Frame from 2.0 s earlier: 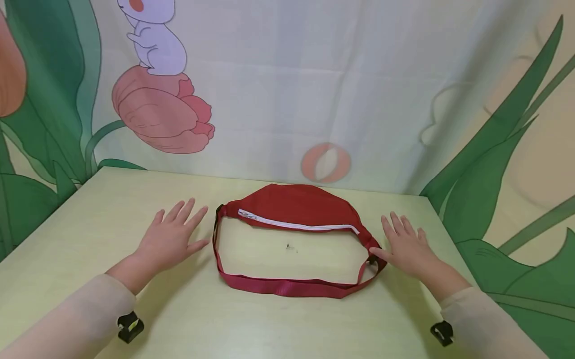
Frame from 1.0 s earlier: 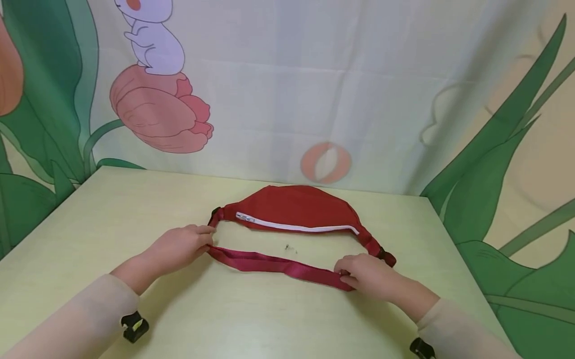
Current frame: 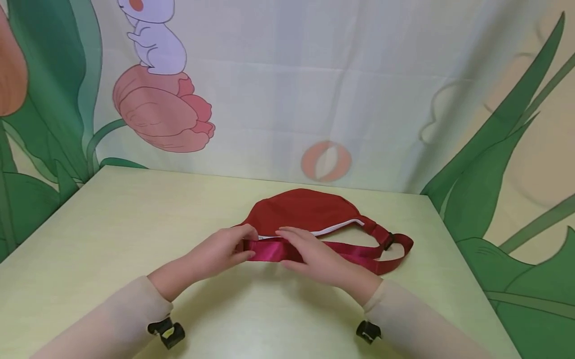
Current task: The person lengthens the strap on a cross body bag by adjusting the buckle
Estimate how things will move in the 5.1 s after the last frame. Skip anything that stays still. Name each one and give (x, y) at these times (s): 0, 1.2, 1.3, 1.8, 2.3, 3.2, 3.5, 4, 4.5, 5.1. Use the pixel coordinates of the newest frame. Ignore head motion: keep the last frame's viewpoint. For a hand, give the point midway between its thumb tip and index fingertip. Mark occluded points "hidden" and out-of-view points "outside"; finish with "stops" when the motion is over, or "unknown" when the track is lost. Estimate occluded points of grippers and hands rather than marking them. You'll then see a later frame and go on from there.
left hand: (258, 244) (250, 239) (249, 237) (248, 228) (262, 241) (267, 243) stops
right hand: (280, 243) (282, 232) (286, 228) (300, 236) (291, 249) (281, 243) (278, 241) (272, 239) (274, 241) (280, 243)

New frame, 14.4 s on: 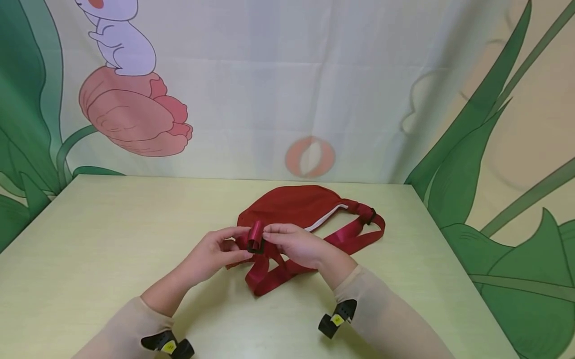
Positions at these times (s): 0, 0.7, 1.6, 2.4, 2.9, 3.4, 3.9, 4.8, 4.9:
left hand: (257, 238) (254, 240) (255, 237) (250, 238) (222, 231) (251, 243) (253, 248) (256, 245) (256, 244)
right hand: (262, 232) (260, 234) (261, 232) (263, 232) (266, 231) (256, 238) (261, 245) (257, 241) (257, 240)

